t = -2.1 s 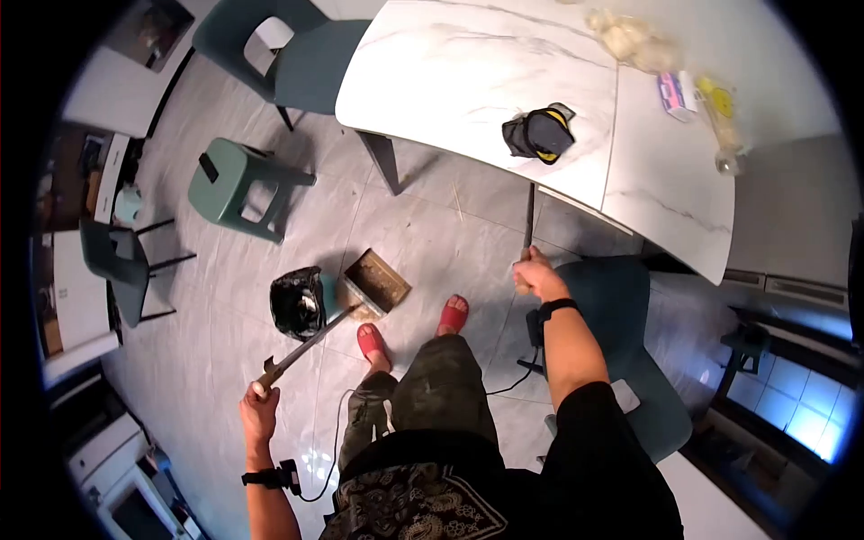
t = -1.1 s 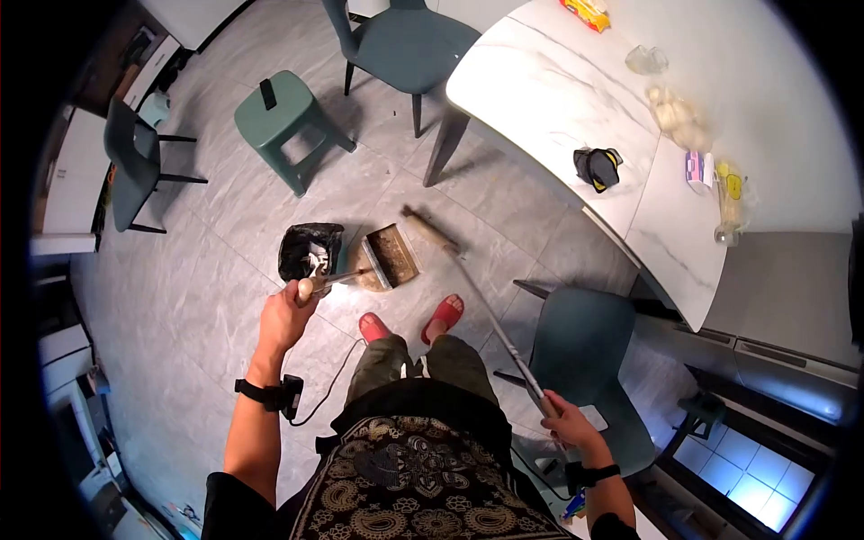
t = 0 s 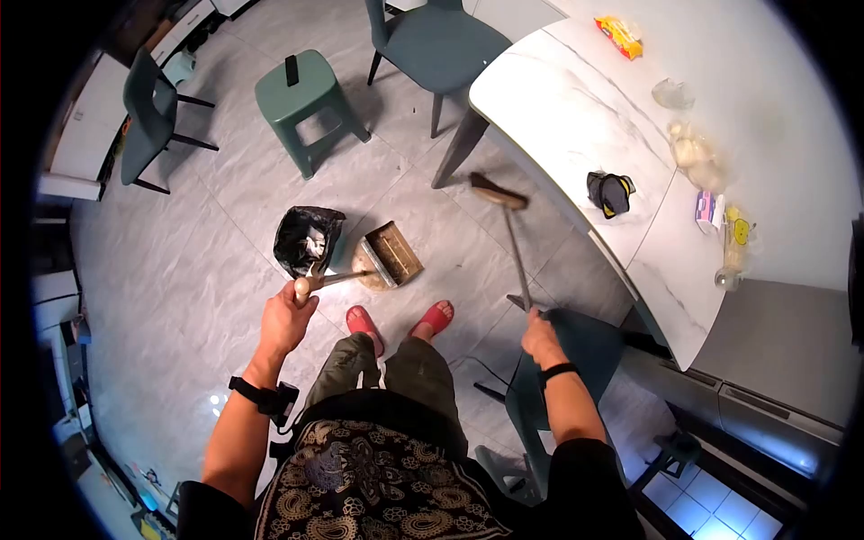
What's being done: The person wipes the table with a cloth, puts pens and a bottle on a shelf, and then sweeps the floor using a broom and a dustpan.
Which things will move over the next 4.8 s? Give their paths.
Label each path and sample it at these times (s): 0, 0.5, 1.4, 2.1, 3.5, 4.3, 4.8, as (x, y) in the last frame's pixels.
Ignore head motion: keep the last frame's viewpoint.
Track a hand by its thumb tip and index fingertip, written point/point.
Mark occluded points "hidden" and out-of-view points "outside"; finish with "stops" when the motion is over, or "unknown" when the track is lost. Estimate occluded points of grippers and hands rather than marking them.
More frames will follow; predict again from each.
broom with brown head and metal handle: (513, 243) (494, 289) (493, 293) (507, 310) (491, 318) (555, 255) (502, 297)
brown long-handled dustpan: (381, 261) (377, 257) (367, 268) (363, 273) (373, 268) (394, 243) (371, 254)
left hand: (315, 300)/(307, 288) (322, 287)/(311, 281) (323, 284)/(313, 277) (314, 285)/(311, 272) (320, 270)/(312, 263) stops
right hand: (532, 335)/(536, 308) (557, 400)/(560, 370) (552, 393)/(553, 360) (547, 418)/(553, 387) (530, 417)/(532, 391) (562, 320)/(570, 301) (571, 401)/(574, 373)

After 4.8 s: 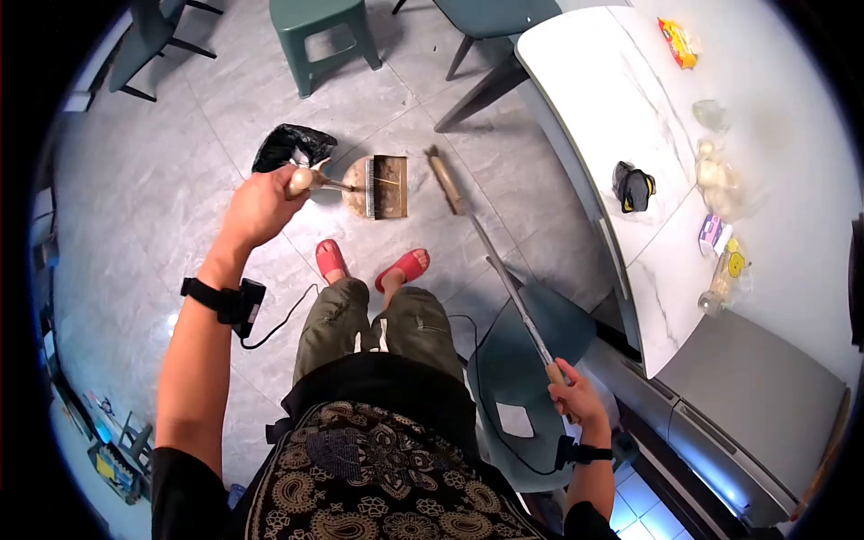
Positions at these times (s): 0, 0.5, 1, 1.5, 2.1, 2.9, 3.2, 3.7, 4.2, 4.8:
broom with brown head and metal handle: (498, 263) (427, 272) (503, 227) (518, 213) (499, 221) (486, 220) (410, 166) (310, 98) (412, 23) (387, 128)
brown long-handled dustpan: (370, 188) (334, 200) (316, 186) (387, 159) (429, 137) (389, 129) (299, 113) (215, 87) (274, 72) (274, 55)
left hand: (306, 194)/(294, 186) (302, 200)/(290, 192) (284, 198)/(274, 186) (302, 183)/(294, 171) (341, 142)/(332, 130) (319, 151)/(307, 142) (246, 146)/(237, 142) (167, 166)/(162, 164) (163, 158)/(160, 156) (134, 138)/(129, 141)
right hand: (550, 390)/(556, 360) (483, 384)/(486, 352) (505, 333)/(516, 302) (562, 313)/(559, 287) (540, 332)/(539, 300) (525, 371)/(529, 342) (461, 348)/(468, 316) (327, 206)/(337, 198) (413, 75)/(409, 82) (398, 226)/(392, 249)

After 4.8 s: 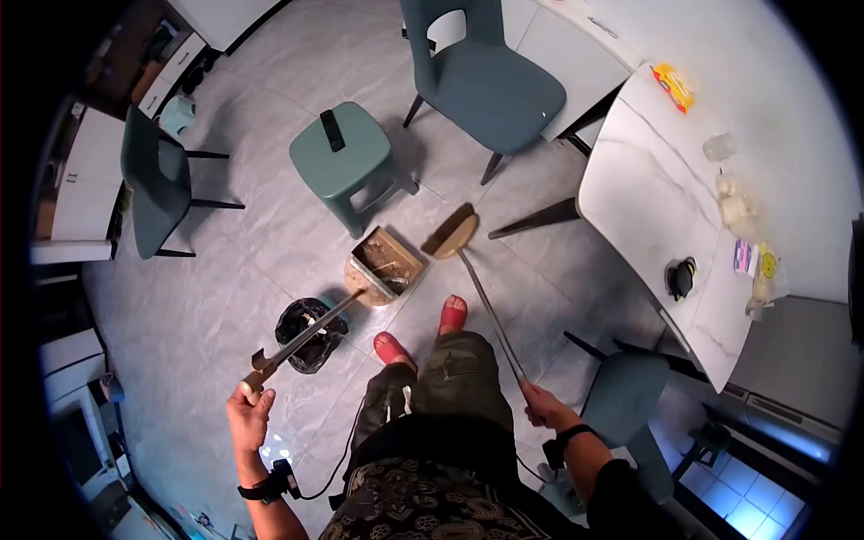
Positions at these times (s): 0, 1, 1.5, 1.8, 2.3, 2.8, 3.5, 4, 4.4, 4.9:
broom with brown head and metal handle: (483, 297) (472, 354) (529, 332) (493, 346) (561, 368) (595, 328) (589, 352) (573, 376) (550, 383) (516, 346)
brown long-handled dustpan: (374, 277) (354, 326) (411, 344) (440, 346) (455, 350) (494, 339) (495, 342) (494, 346) (478, 363) (421, 367)
left hand: (272, 390)/(263, 390) (218, 415)/(211, 414) (301, 373)/(292, 372) (348, 362)/(341, 356) (371, 380)/(369, 362) (413, 368)/(408, 356) (419, 368)/(415, 354) (409, 379)/(406, 364) (400, 404)/(396, 390) (328, 405)/(323, 402)
right hand: (524, 382)/(520, 395) (510, 428)/(514, 424) (563, 428)/(563, 415) (513, 410)/(511, 392) (600, 463)/(605, 450) (598, 400)/(605, 385) (602, 437)/(605, 427) (614, 454)/(618, 436) (582, 450)/(582, 433) (568, 415)/(569, 396)

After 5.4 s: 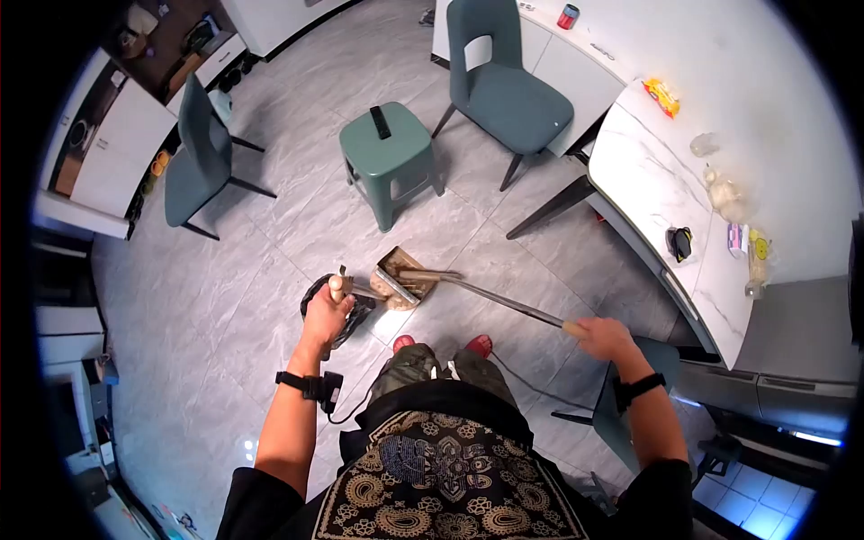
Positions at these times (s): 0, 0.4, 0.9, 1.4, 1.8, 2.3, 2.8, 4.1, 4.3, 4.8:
broom with brown head and metal handle: (493, 296) (557, 325) (541, 362) (646, 342) (633, 349) (606, 346) (585, 338) (535, 214) (516, 229) (511, 213)
brown long-handled dustpan: (394, 282) (427, 282) (500, 284) (568, 294) (589, 297) (588, 291) (569, 278) (491, 233) (504, 264) (465, 264)
left hand: (351, 299)/(341, 292) (371, 303)/(370, 289) (456, 284)/(457, 269) (521, 276)/(520, 264) (540, 274)/(540, 264) (546, 263)/(545, 255) (546, 267)/(541, 255) (520, 256)/(533, 238) (496, 267)/(508, 244) (394, 296)/(390, 267)
right hand: (585, 338)/(579, 328) (590, 420)/(598, 407) (541, 452)/(547, 441) (624, 414)/(630, 403) (609, 398)/(612, 389) (614, 448)/(610, 437) (569, 407)/(573, 396) (624, 235)/(623, 236) (624, 240)/(620, 246) (594, 210)/(588, 214)

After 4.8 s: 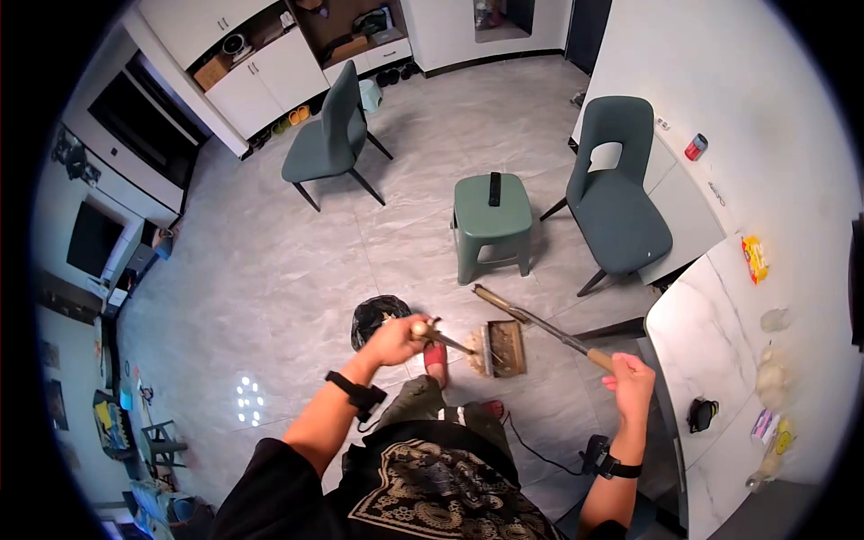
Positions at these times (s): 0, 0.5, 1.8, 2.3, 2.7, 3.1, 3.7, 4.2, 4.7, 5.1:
broom with brown head and metal handle: (547, 327) (495, 268) (390, 83) (415, 52) (491, 43) (535, 62) (557, 65) (568, 68) (551, 83) (567, 88)
brown long-handled dustpan: (489, 350) (393, 266) (346, 105) (362, 88) (437, 54) (502, 44) (571, 54) (591, 73) (592, 67) (591, 66)
left hand: (421, 344)/(431, 322) (328, 272)/(341, 252) (272, 140)/(272, 131) (301, 121)/(303, 116) (379, 59)/(382, 56) (456, 28)/(465, 29) (561, 41)/(571, 46) (590, 56)/(597, 62) stops
right hand: (617, 355)/(613, 356) (545, 259)/(546, 269) (420, 66)/(428, 65) (449, 29)/(455, 29) (513, 41)/(519, 42) (548, 65)/(554, 67) (554, 65)/(555, 68) (556, 63)/(556, 66) (521, 58)/(518, 71) (535, 66)/(537, 76)

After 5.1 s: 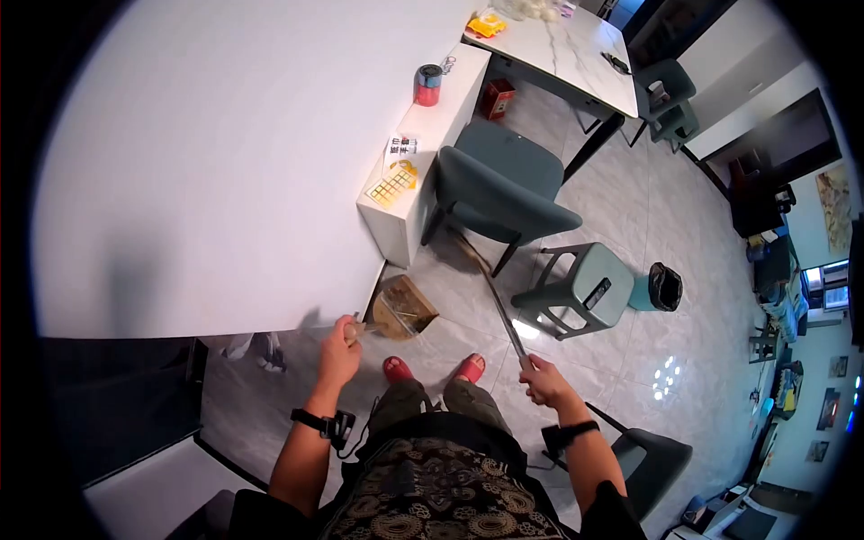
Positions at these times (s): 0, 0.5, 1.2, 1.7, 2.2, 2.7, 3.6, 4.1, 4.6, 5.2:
broom with brown head and metal handle: (501, 308) (481, 357) (578, 444) (623, 471) (633, 455) (642, 442) (644, 450) (640, 458) (652, 460) (618, 447)
brown long-handled dustpan: (397, 310) (393, 317) (552, 400) (680, 436) (753, 361) (755, 340) (749, 355) (762, 364) (753, 407) (662, 450)
left hand: (356, 341)/(352, 319) (357, 339)/(352, 316) (474, 425)/(482, 400) (662, 407)/(668, 387) (758, 314)/(765, 311) (741, 338)/(741, 343) (731, 352)/(732, 355) (770, 340)/(774, 335) (766, 383)/(771, 351) (582, 500)/(601, 464)
right hand: (522, 377)/(521, 362) (554, 418)/(549, 403) (561, 500)/(563, 489) (594, 514)/(594, 506) (607, 498)/(601, 493) (618, 482)/(610, 478) (615, 487)/(611, 482) (613, 494)/(608, 488) (637, 494)/(635, 487) (617, 483)/(617, 475)

